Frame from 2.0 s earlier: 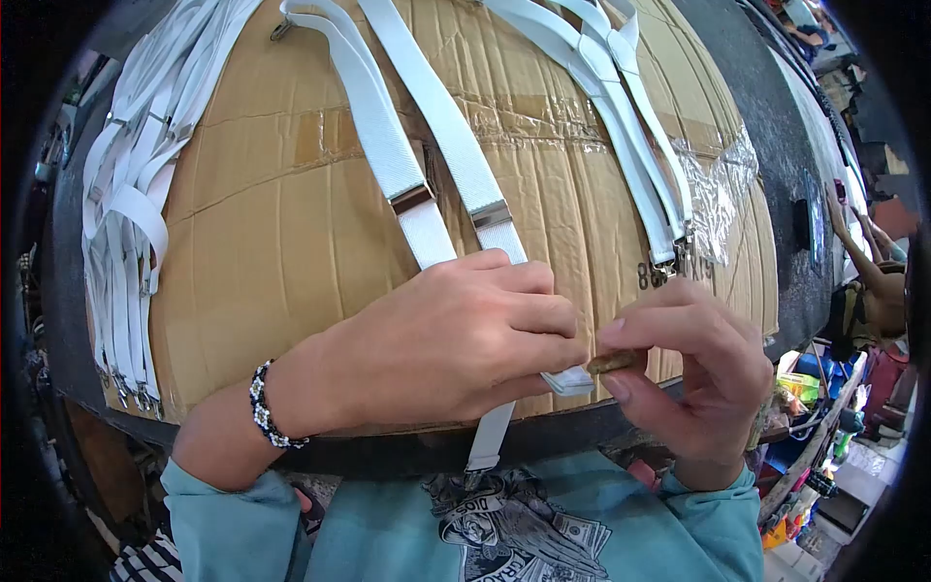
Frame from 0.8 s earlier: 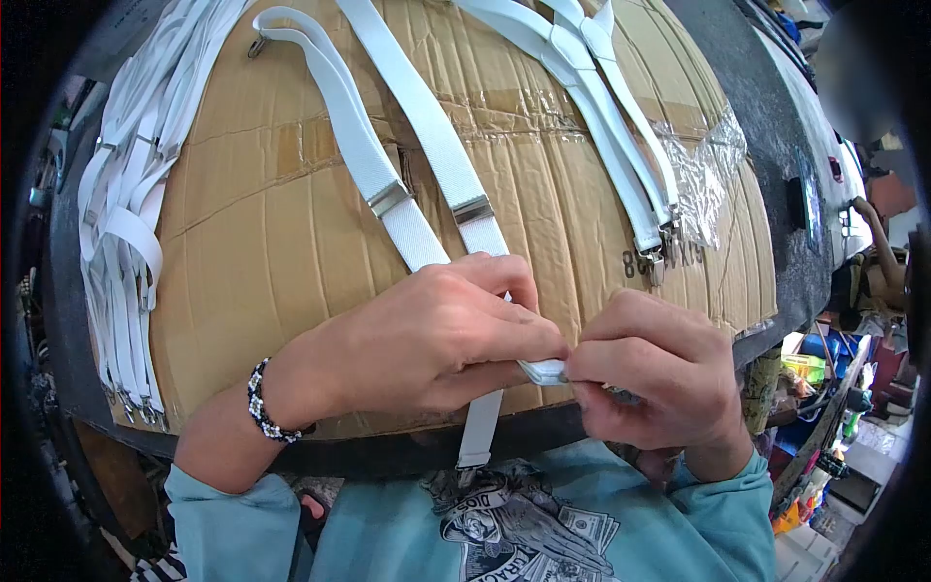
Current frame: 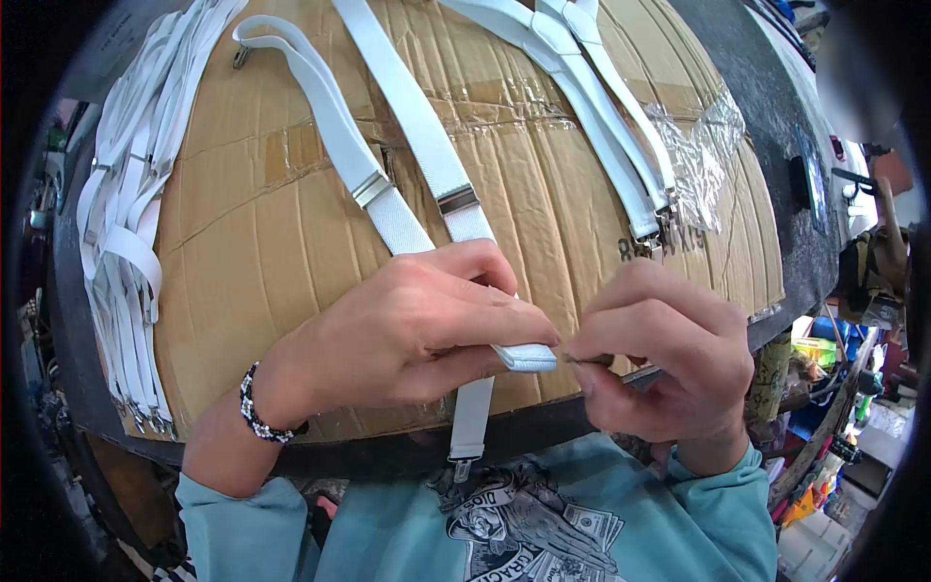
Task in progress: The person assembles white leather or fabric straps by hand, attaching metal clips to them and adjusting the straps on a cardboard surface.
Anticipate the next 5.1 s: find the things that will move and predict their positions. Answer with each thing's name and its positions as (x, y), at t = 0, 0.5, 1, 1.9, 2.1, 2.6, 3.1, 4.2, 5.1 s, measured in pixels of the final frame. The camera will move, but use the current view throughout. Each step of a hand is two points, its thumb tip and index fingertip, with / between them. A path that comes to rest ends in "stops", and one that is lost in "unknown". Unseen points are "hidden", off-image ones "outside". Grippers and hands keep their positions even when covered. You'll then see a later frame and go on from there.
white suspenders with metal clips: (467, 223) (468, 220) (474, 219) (460, 209) (463, 208) (461, 209) (447, 200) (471, 211) (501, 221)
small brown rubbing piece: (588, 358) hidden hidden (581, 343) (618, 322) (525, 443) (498, 471) (669, 235) (577, 324)
left hand: (487, 349)/(547, 337) (499, 363)/(548, 331) (490, 361)/(539, 326) (500, 353)/(543, 327) (507, 357)/(544, 323) (519, 368)/(543, 324) (520, 365)/(533, 303) (489, 306)/(495, 154) (499, 345)/(542, 290)
right hand: (585, 359)/(580, 345) (594, 356)/(583, 349) (535, 362)/(535, 356) (590, 345)/(588, 334) (619, 328)/(628, 310) (533, 452)/(520, 432) (509, 473)/(494, 459) (691, 242)/(679, 199) (573, 330)/(583, 299)

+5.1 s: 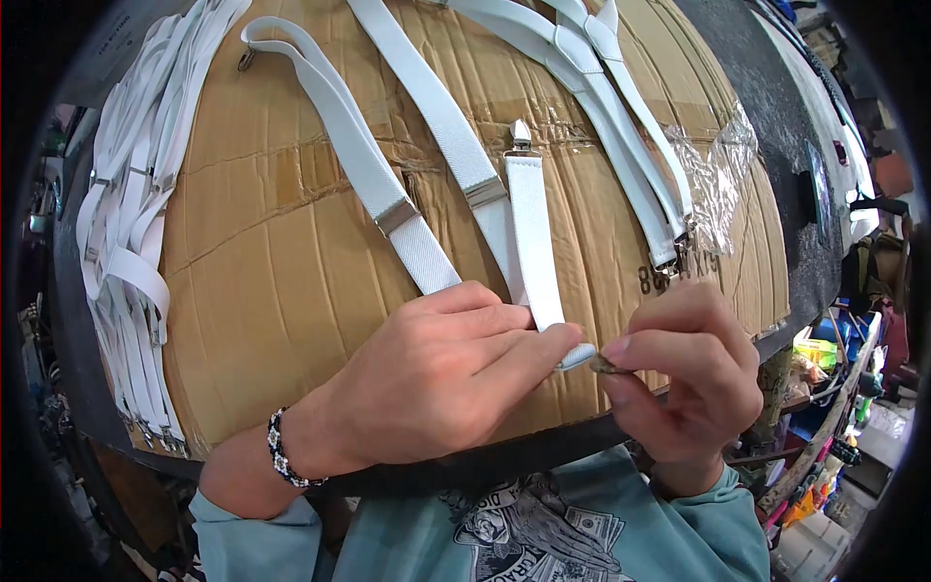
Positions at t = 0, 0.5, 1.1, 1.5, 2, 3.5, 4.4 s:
small brown rubbing piece: (607, 364) (572, 377) (568, 367) (557, 359) (602, 344) hidden hidden
left hand: (526, 375)/(571, 326) (525, 367)/(571, 330) (516, 362)/(569, 322) (514, 357)/(574, 319) (528, 355)/(576, 321) (513, 351)/(572, 318) (522, 349)/(575, 311)
right hand: (600, 365)/(615, 344) (582, 372)/(585, 359) (578, 362)/(580, 352) (576, 357)/(583, 346) (609, 354)/(615, 337) (607, 349)/(618, 333) (595, 342)/(604, 329)

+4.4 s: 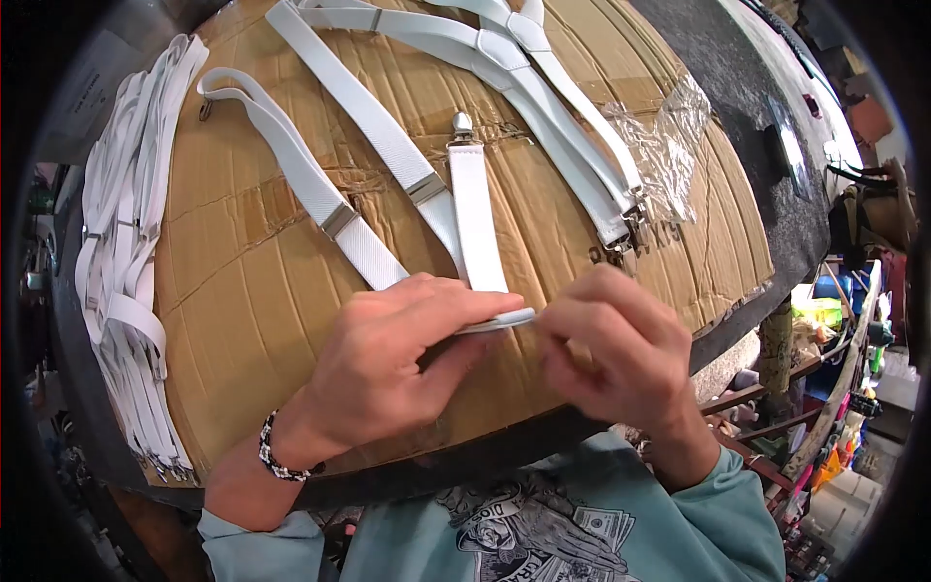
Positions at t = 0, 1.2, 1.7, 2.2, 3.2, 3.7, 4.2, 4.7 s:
white suspenders with metal clips: (477, 244) (489, 268) (489, 271) (484, 263) (491, 254) (492, 252) (493, 251) (505, 251)
small brown rubbing piece: hidden (601, 283) (589, 283) (592, 318) (561, 327) (524, 338) (564, 329) (596, 322)
left hand: (474, 343)/(514, 298) (470, 368)/(525, 328) (471, 372)/(520, 331) (481, 368)/(528, 328) (474, 345)/(524, 313) (473, 343)/(523, 310) (488, 354)/(541, 298) (486, 358)/(551, 279)
right hand: (547, 328)/(545, 313) (594, 292)/(604, 267) (583, 294)/(592, 267) (582, 326)/(593, 300) (562, 332)/(565, 321) (527, 340)/(532, 323) (562, 339)/(565, 326) (584, 326)/(601, 311)

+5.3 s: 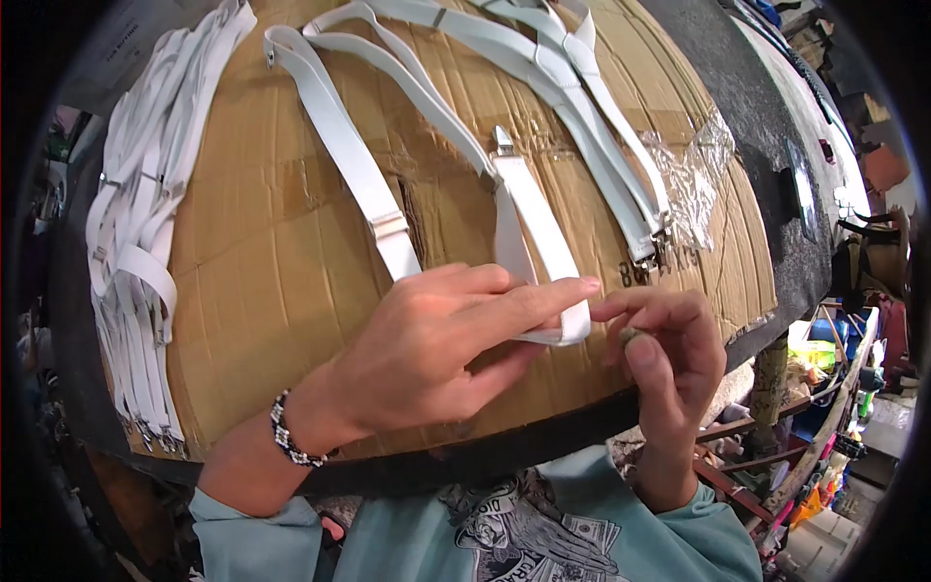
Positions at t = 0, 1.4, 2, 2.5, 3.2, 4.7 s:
white suspenders with metal clips: (553, 253) (554, 226) (532, 300) (553, 286) (555, 301) (542, 290)
small brown rubbing piece: (630, 336) (614, 320) (621, 300) (630, 288) (635, 337) (618, 310)
left hand: (508, 349)/(583, 281) (508, 325)/(571, 271) (279, 207)/(355, 71) (345, 169)/(354, 122) (504, 341)/(530, 305) (488, 330)/(530, 277)
right hand: (633, 341)/(637, 317) (603, 328)/(633, 308) (617, 311)/(625, 288) (625, 297)/(636, 277) (621, 340)/(648, 317) (624, 317)/(632, 295)

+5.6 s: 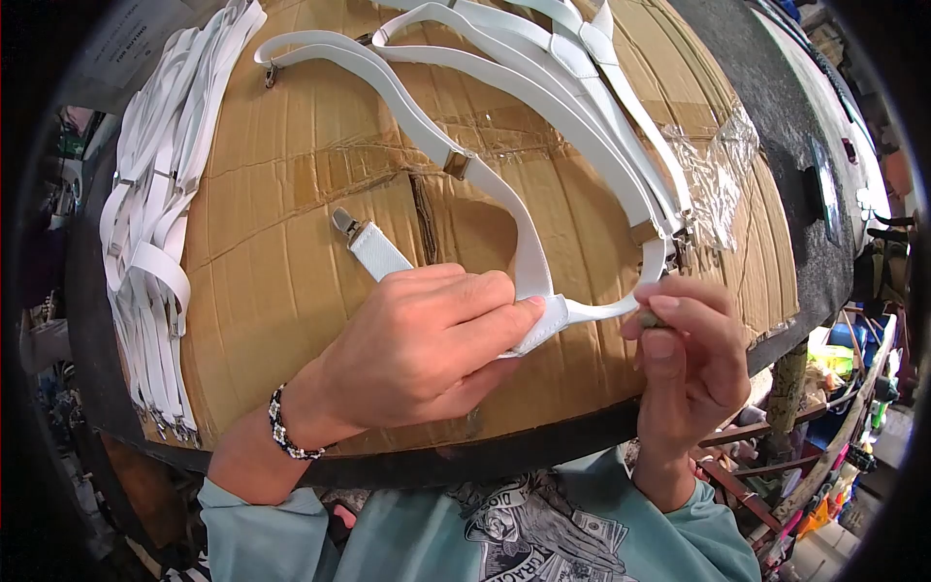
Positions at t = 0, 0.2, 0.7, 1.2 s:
white suspenders with metal clips: (543, 303) (541, 305) (531, 286) (531, 283)
small brown rubbing piece: (652, 319) (616, 323) (534, 333) (531, 339)
right hand: (644, 330)/(661, 299) (604, 333)/(624, 300) (555, 344)/(546, 319) (554, 342)/(543, 328)

